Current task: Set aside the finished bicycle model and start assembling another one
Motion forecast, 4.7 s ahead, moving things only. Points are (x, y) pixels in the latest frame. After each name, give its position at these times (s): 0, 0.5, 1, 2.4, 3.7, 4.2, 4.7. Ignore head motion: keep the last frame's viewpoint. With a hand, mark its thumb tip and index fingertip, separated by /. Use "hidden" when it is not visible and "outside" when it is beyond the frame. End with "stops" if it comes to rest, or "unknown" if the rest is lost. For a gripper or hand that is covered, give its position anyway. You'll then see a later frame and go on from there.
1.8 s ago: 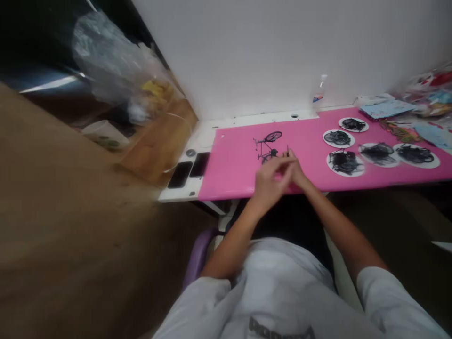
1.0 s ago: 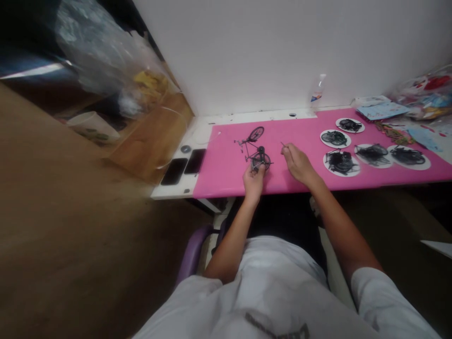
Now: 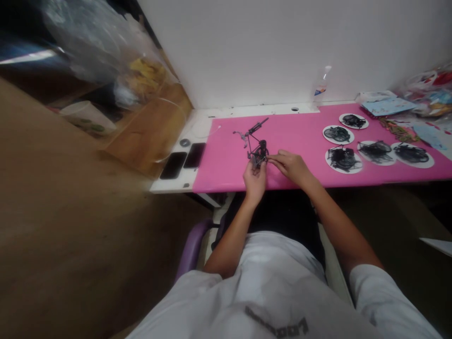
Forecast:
black miniature bicycle model: (255, 144) (257, 143) (261, 143) (261, 150) (271, 166) (276, 172) (342, 121)
small screwdriver: (273, 159) (272, 158) (275, 160) (290, 159) hidden hidden (293, 161)
left hand: (267, 160)/(261, 155) (265, 161)/(261, 157) (266, 162)/(263, 157) (258, 160)/(258, 159) (252, 158)/(258, 162) (259, 160)/(264, 165) (265, 170)/(264, 163)
right hand: (269, 161)/(265, 159) (268, 161)/(271, 161) (268, 158)/(267, 169) (286, 158)/(286, 160) (278, 161)/(275, 161) (283, 167)/(284, 169) (350, 123)/(351, 128)

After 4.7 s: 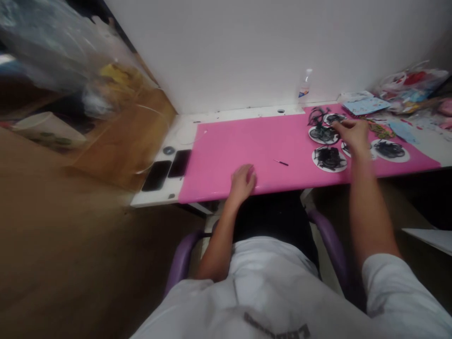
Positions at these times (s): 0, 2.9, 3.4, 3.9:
black miniature bicycle model: (325, 122) (364, 121) stops
small white plate: (335, 120) (335, 120) (283, 117) hidden
bunch of black bicycle model parts: (335, 119) (335, 119) (282, 115) hidden

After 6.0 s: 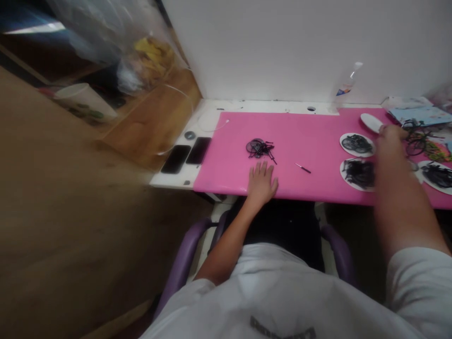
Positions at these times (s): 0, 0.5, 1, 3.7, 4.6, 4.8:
left hand: (276, 178)/(272, 166) (276, 178)/(273, 166) (277, 180)/(273, 167) (277, 179)/(276, 167) (257, 166)/(255, 149) (258, 167)/(256, 152)

